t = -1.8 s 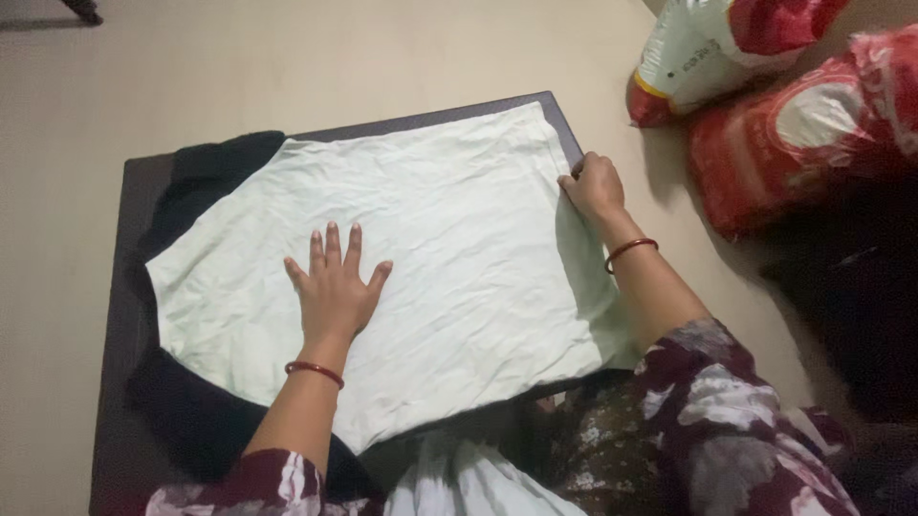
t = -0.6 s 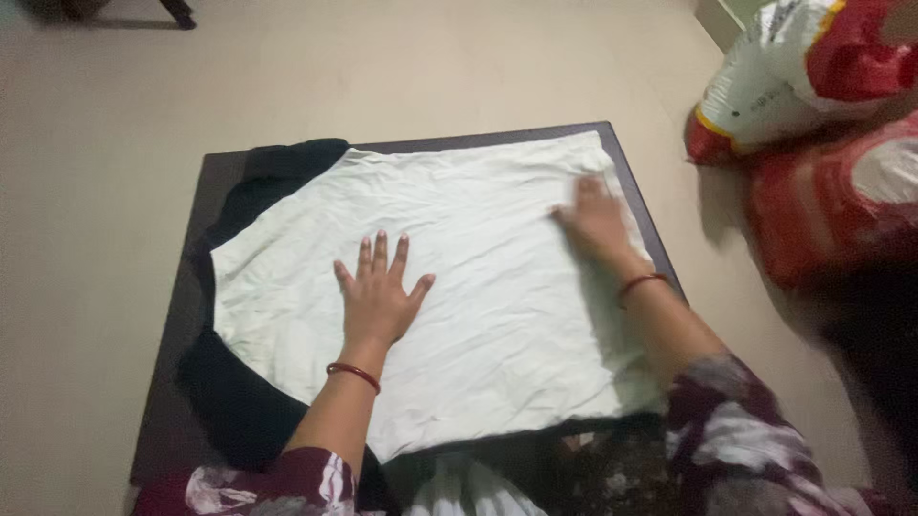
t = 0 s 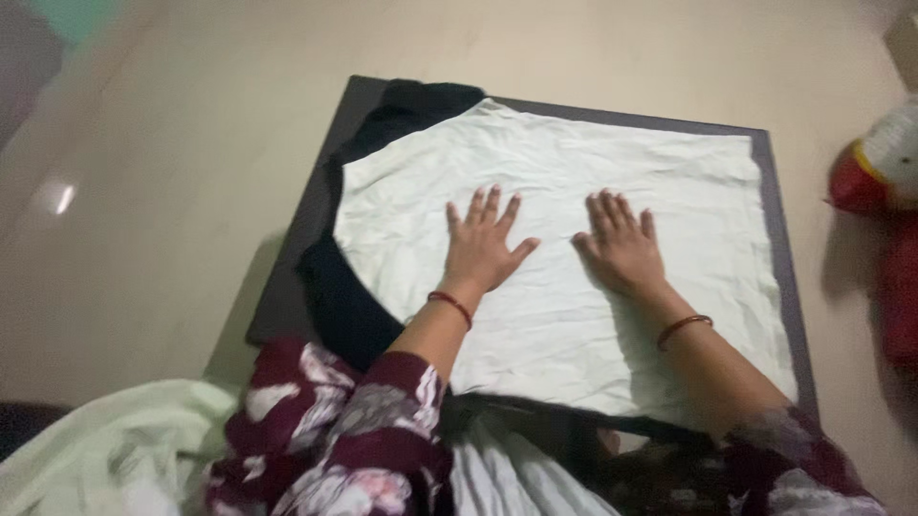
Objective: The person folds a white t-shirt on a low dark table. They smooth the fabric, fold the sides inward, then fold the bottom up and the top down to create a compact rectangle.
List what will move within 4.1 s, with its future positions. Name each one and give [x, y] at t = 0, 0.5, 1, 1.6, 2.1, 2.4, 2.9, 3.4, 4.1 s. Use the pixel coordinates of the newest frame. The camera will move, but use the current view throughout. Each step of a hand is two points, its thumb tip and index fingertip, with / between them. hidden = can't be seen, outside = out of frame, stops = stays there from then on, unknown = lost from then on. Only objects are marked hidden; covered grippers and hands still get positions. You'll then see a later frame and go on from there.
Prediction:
white t-shirt with black sleeves: [538, 251] [541, 252] [535, 264] [531, 265] [530, 265] [535, 271] [531, 276] [534, 277] [510, 284]
left hand: [538, 241]/[516, 195] [383, 214]/[348, 184] [415, 173]/[385, 143] [379, 136]/[363, 134] [365, 115]/[356, 112] [490, 150]/[491, 132] [487, 114]/[484, 107] [506, 128]/[510, 126] [525, 140]/[514, 115]
right hand: [576, 234]/[593, 194] [581, 235]/[598, 196] [584, 246]/[599, 206] [583, 248]/[599, 207] [584, 249]/[602, 209] [584, 248]/[602, 207] [585, 249]/[602, 209] [566, 184]/[575, 161] [720, 154]/[732, 140]

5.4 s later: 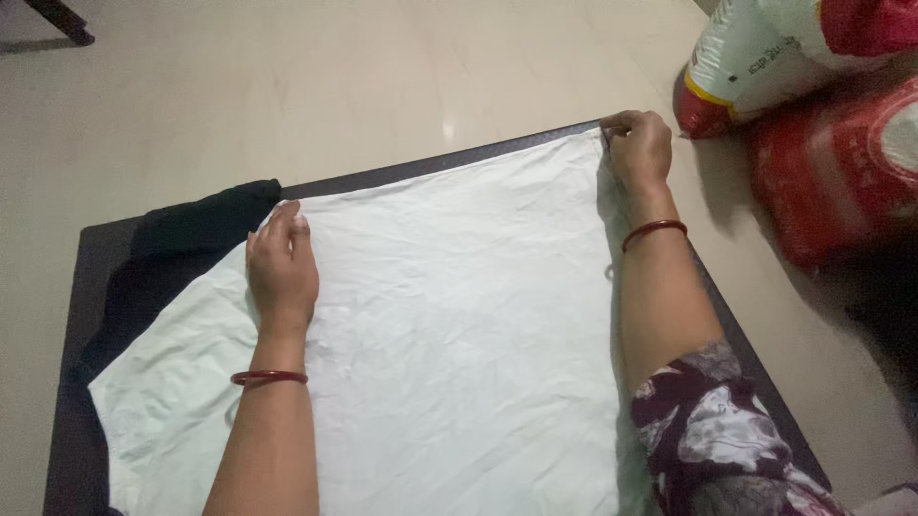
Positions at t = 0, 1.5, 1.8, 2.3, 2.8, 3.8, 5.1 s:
left hand: [298, 217]/[300, 205] [301, 220]/[301, 208] [301, 221]/[300, 206] [301, 221]/[303, 207] [333, 231]/[305, 198] [334, 231]/[306, 198] unknown
right hand: [612, 131]/[609, 121] [590, 139]/[597, 126] [609, 128]/[601, 116] [599, 145]/[597, 122] [608, 135]/[604, 120] [601, 134]/[609, 105] [588, 122]/[594, 116]

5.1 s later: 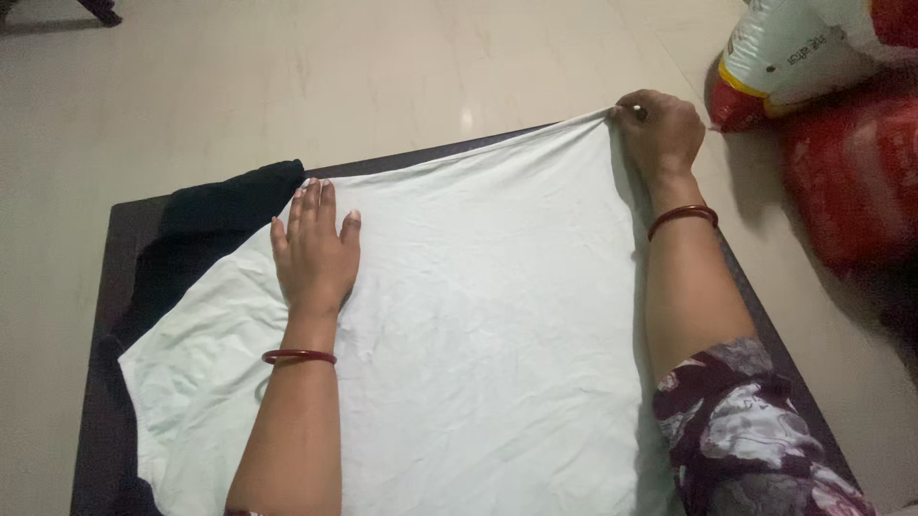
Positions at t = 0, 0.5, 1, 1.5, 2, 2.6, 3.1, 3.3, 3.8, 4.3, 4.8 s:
white t-shirt with black sleeves: [440, 344] [439, 345] [424, 352] [425, 362] [419, 391] stops
right hand: [617, 110]/[623, 103] [635, 107]/[631, 98] [425, 229]/[432, 180] [585, 184]/[622, 136] [539, 210]/[569, 154] [631, 316]/[670, 258] [643, 460]/[662, 349] [635, 442]/[644, 330] [580, 349]/[590, 296] [536, 361]/[539, 297] [539, 352]/[569, 289]

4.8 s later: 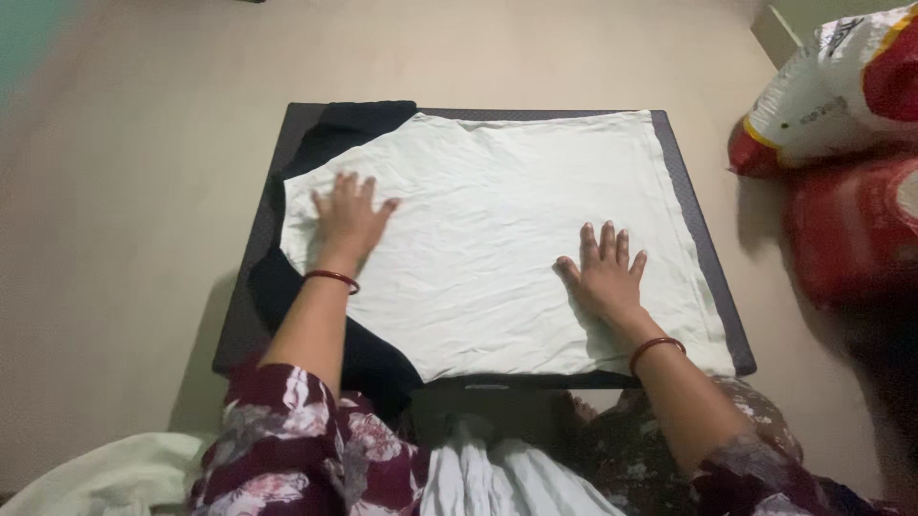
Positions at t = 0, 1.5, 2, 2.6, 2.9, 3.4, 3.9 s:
white t-shirt with black sleeves: [478, 236] [478, 236] [478, 236] [482, 248] [482, 256] [492, 249] [492, 234]
left hand: [398, 198]/[371, 174] [442, 211]/[428, 166] [487, 367]/[493, 308] [481, 364]/[486, 353] [465, 372]/[468, 366] [483, 384]/[476, 368] [370, 360]/[397, 372]
right hand: [560, 260]/[589, 226] [559, 269]/[589, 232] [653, 366]/[666, 277] [704, 346]/[717, 342] [738, 333]/[743, 328] [708, 350]/[725, 358] [721, 316]/[734, 319]

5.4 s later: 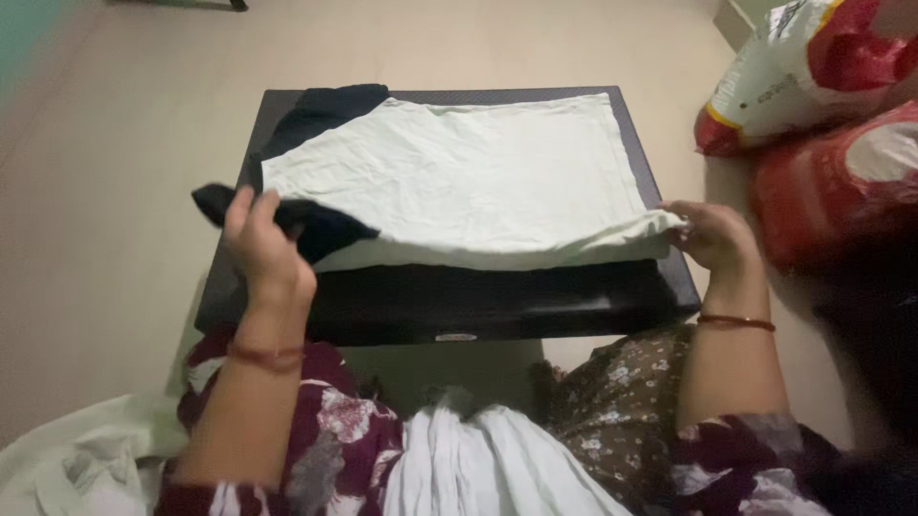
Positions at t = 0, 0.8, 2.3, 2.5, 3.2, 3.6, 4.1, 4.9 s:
white t-shirt with black sleeves: [452, 183] [441, 181] [438, 187] [438, 189] [445, 189] [437, 195] stops
left hand: [271, 192]/[247, 182] [248, 262]/[234, 246] [256, 253]/[232, 243] [334, 227]/[328, 216] [419, 239]/[408, 231] [478, 263]/[473, 223] [477, 270]/[467, 220] [484, 263]/[471, 216]
right hand: [675, 202]/[663, 204] [657, 238]/[664, 231] [646, 242]/[661, 249] [648, 240]/[654, 239] [663, 258]/[668, 249] [640, 223]/[654, 221] [659, 234]/[669, 232] [643, 189]/[652, 201]

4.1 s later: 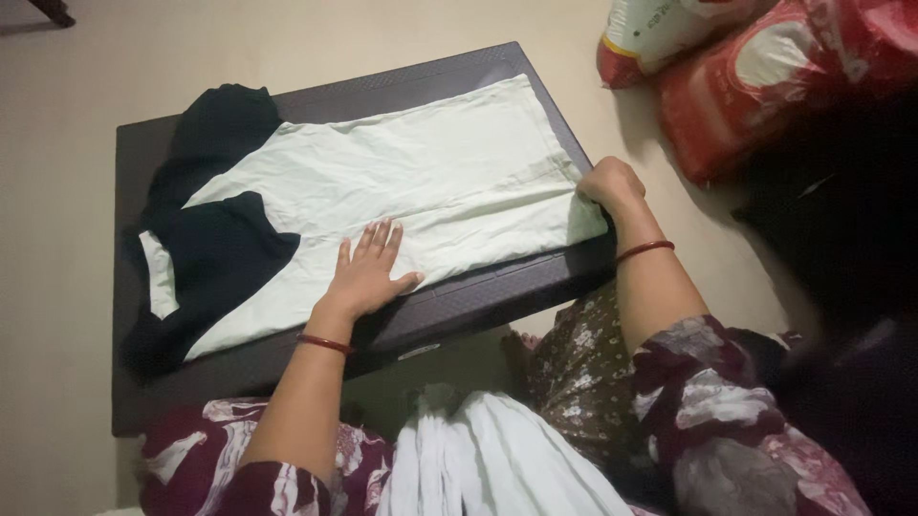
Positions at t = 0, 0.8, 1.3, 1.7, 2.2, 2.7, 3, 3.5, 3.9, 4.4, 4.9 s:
left hand: [419, 276]/[396, 225] [424, 267]/[399, 221] [422, 262]/[398, 221] [403, 273]/[378, 232] [402, 290]/[382, 245] [408, 316]/[390, 268] [384, 259]/[386, 249] [418, 264]/[391, 223] [425, 267]/[394, 223] [431, 271]/[395, 223] [420, 259]/[398, 223]
right hand: [588, 192]/[597, 187] [563, 152]/[575, 161] [531, 149]/[545, 134] [614, 199]/[613, 188] [593, 211]/[601, 205] [600, 197]/[605, 188] [464, 209]/[458, 195] [429, 244]/[445, 195] [525, 197]/[560, 162] [477, 216]/[498, 177] [612, 199]/[612, 193]

